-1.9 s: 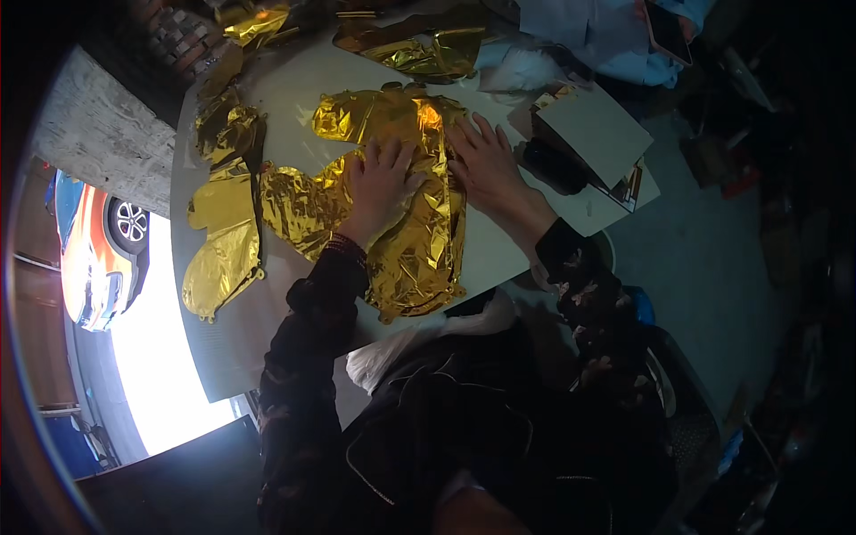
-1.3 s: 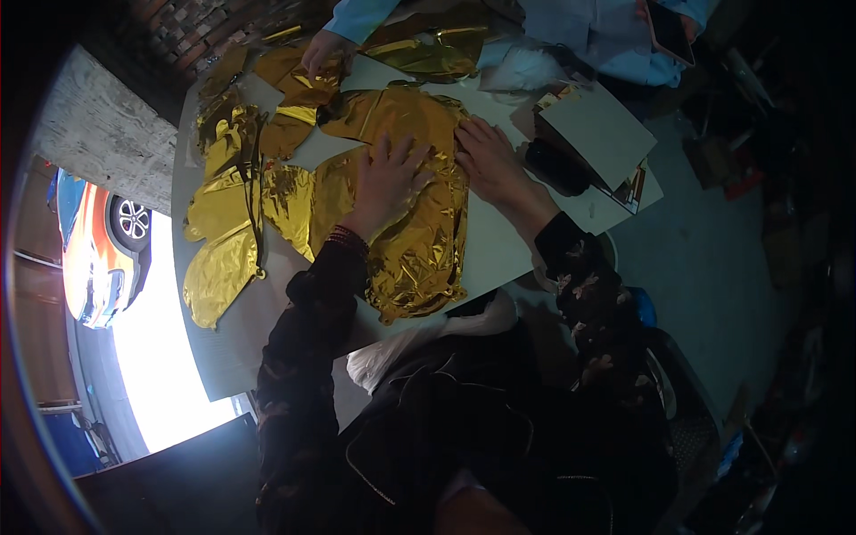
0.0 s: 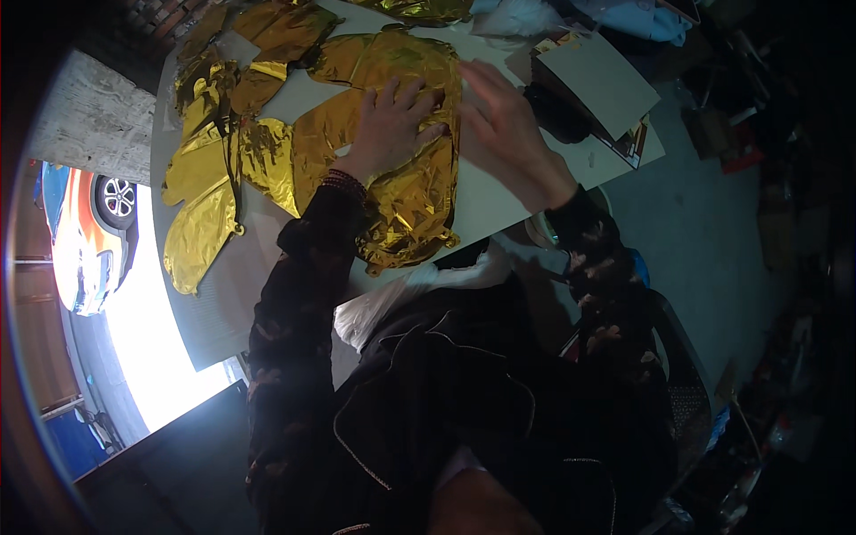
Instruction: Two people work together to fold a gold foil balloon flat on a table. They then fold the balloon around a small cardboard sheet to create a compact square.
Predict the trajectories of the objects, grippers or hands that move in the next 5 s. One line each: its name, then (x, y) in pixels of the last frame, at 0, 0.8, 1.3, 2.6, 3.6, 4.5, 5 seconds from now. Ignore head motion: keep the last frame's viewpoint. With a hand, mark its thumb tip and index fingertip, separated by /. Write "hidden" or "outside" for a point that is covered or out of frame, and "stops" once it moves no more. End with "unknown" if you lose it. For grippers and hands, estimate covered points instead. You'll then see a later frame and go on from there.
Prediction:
gold foil balloon: (203, 190) (203, 190) (203, 190) (210, 180) (271, 240) (360, 162) (355, 152)
left hand: (442, 128)/(437, 91) (444, 131)/(433, 86) (438, 130)/(430, 88) (212, 252)/(195, 238) (230, 218)/(245, 191) (293, 96)/(292, 86) (375, 45)/(364, 1)
right hand: (468, 104)/(463, 66) (458, 250)/(449, 223) (457, 247)/(450, 227) (245, 227)/(230, 216) (351, 268)/(333, 271) (460, 165)/(436, 156) (341, 16)/(316, 32)

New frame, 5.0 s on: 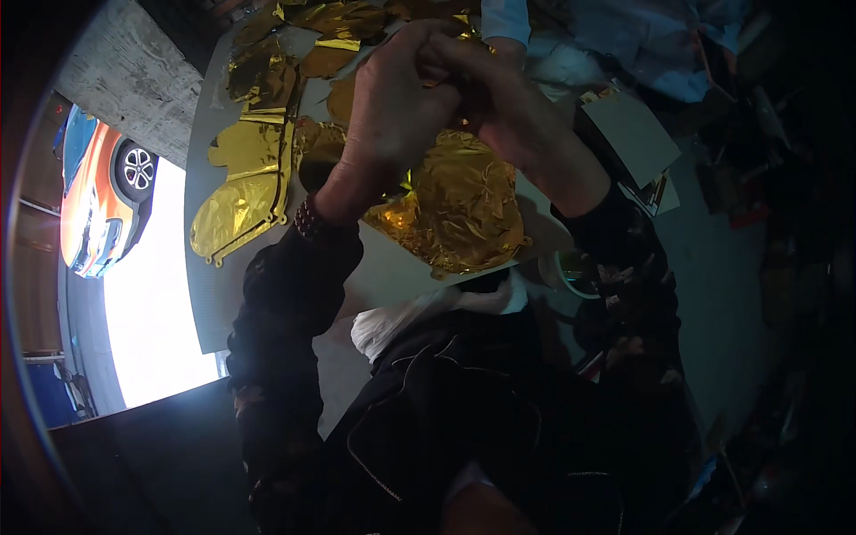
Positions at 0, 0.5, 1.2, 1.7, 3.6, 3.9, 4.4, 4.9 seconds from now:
gold foil balloon: (421, 167) (428, 157) (358, 148) (392, 282) (406, 275) (400, 264) (416, 245) (408, 237)
left hand: (466, 77)/(458, 35) (338, 111)/(355, 118) (332, 126)/(334, 106) (349, 233)/(364, 231) (308, 283)/(285, 228) (326, 256)/(300, 203) (305, 231)/(306, 215) (287, 205)/(285, 189)
right hand: (443, 44)/(409, 51) (494, 82)/(473, 83) (380, 260)/(329, 223) (438, 231)/(422, 184) (441, 270)/(430, 266) (461, 261)/(452, 264) (465, 265)/(458, 267) (468, 265)/(466, 272)

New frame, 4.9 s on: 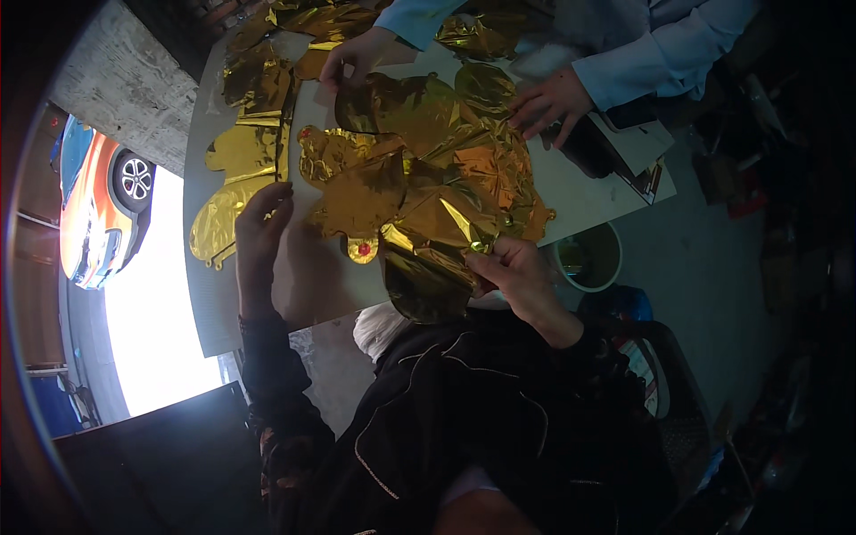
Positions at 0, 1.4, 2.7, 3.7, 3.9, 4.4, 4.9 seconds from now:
gold foil balloon: (408, 227) (369, 229) (422, 162) (429, 164) (426, 163) (424, 173) (414, 172)
left hand: (287, 202)/(285, 186) (277, 190)/(262, 164) (335, 60)/(335, 63) (339, 75)/(337, 83) (321, 88)/(315, 98) (321, 110)/(313, 121) (324, 106)/(317, 104)
right hand: (469, 256)/(467, 264) (441, 275)/(450, 284) (510, 193)/(514, 206) (521, 178)/(529, 190) (506, 197)/(516, 211) (514, 194)/(524, 211) (525, 174)/(526, 190)

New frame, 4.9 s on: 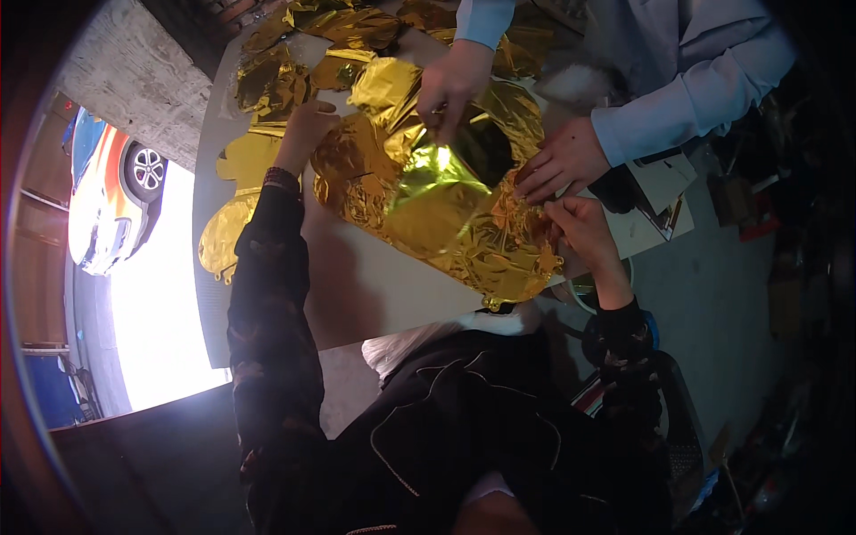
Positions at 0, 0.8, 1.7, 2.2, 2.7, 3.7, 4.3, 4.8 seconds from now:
gold foil balloon: (431, 194) (454, 198) (437, 192) (443, 197) (441, 187) (427, 195) (427, 195) (433, 191)
left hand: (341, 118)/(333, 114) (353, 156)/(353, 122) (309, 150)/(312, 139) (324, 161)/(325, 146) (333, 166)/(333, 148) (346, 179)/(341, 155) (341, 178)/(340, 155) (345, 169)/(339, 140)
right hand: (544, 204)/(544, 220) (577, 224)/(573, 231) (577, 223)/(570, 222) (577, 223)/(571, 225) (581, 228)/(572, 233) (592, 242)/(588, 244) stops

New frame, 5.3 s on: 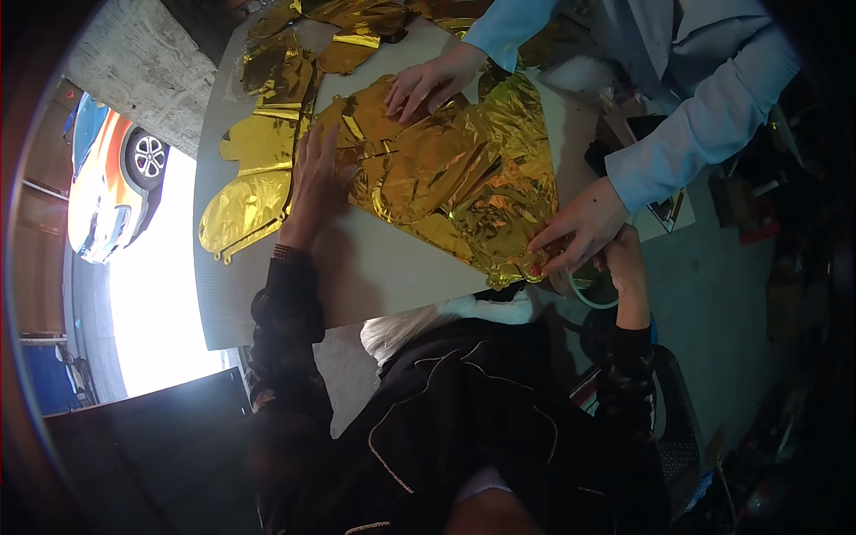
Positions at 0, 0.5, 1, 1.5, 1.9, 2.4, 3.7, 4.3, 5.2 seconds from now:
gold foil balloon: (431, 177) (432, 178) (435, 173) (446, 172) (450, 176) (443, 177) (437, 177) (433, 178) (416, 172)
left hand: (353, 166)/(336, 122) (351, 162)/(350, 138) (359, 157)/(343, 133) (420, 206)/(421, 159) (439, 213)/(443, 170) (407, 196)/(413, 160) (404, 224)/(402, 181) (364, 173)/(355, 137) (292, 178)/(285, 150)
right hand: (593, 229)/(587, 232) (594, 228)/(590, 232) (593, 225)/(588, 230) (592, 228)/(586, 229) (592, 229)/(586, 229) (597, 228)/(590, 235) (570, 228)/(568, 214) (464, 233)/(453, 195) (467, 235)/(454, 195)

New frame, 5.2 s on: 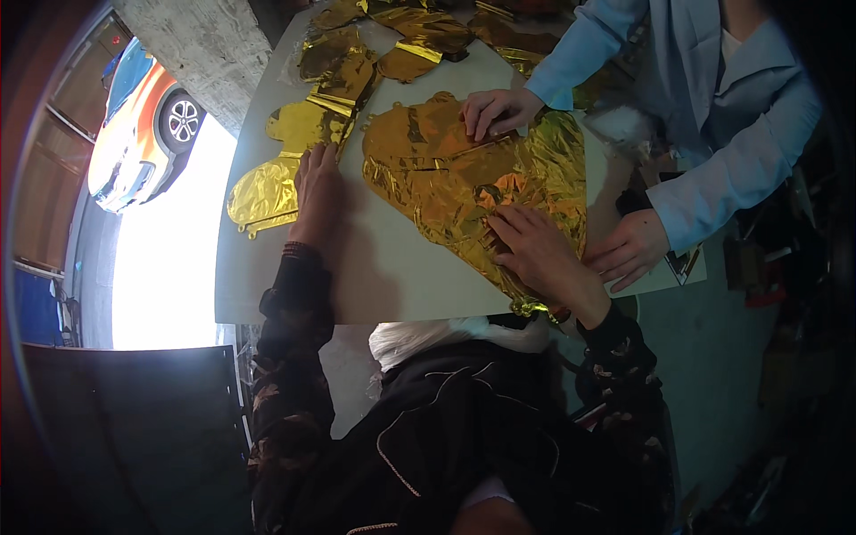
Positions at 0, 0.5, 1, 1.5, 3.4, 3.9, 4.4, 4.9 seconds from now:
gold foil balloon: (461, 190) (470, 195) (479, 195) (482, 192) (471, 195) (471, 194) (472, 198) (473, 202)
left hand: (337, 169)/(336, 141) (408, 170)/(404, 136) (451, 192)/(451, 154) (466, 202)/(466, 163) (502, 310)/(506, 255) (489, 306)/(488, 267) (487, 301)/(484, 270) (482, 297)/(482, 267)
right hand: (498, 259)/(494, 218) (503, 253)/(503, 204) (512, 244)/(518, 196) (528, 221)/(540, 179) (523, 245)/(524, 197) (524, 244)/(526, 196) unknown

